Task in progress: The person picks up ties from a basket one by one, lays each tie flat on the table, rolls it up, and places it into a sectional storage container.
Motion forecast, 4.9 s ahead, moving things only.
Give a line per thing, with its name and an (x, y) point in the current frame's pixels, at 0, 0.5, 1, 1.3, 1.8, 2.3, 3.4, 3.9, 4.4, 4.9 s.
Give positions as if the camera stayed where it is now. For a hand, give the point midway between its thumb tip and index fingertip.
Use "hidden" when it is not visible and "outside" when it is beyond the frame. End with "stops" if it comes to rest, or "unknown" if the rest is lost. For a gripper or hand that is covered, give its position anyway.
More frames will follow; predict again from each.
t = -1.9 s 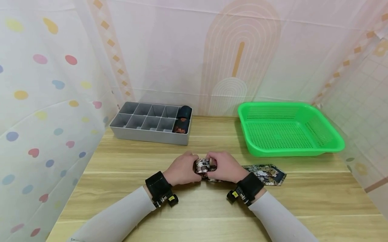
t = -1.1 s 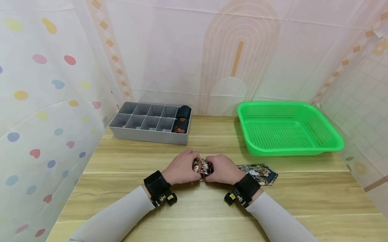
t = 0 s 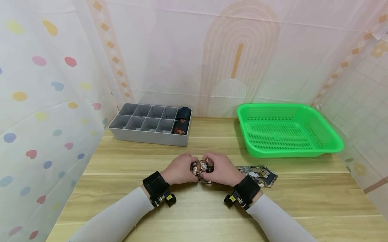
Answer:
right hand: (193, 169) (198, 171) (199, 175) (198, 175) (193, 170) (197, 166) (197, 174) (197, 172) (193, 168) (197, 173)

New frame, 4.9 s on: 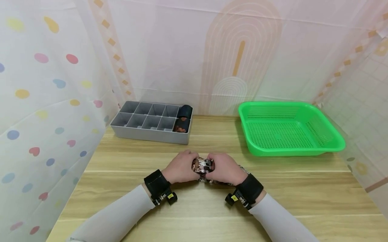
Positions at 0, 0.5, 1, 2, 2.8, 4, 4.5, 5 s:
right hand: (198, 171) (194, 165) (196, 172) (191, 164) (196, 166) (192, 164) (197, 164) (197, 171)

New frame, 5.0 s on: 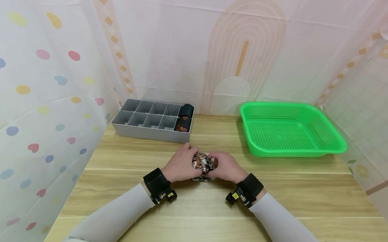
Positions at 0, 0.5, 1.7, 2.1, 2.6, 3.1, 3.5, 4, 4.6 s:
brown and white patterned tie: (204, 165) (204, 165) (205, 166) (205, 165) (205, 165) (204, 160) (200, 156) (200, 154) (199, 149)
left hand: (192, 163) (191, 166) (193, 166) (192, 167) (192, 165) (196, 157) (192, 149) (191, 150) (189, 145)
right hand: (197, 170) (197, 170) (204, 168) (203, 169) (202, 169) (202, 165) (199, 154) stops

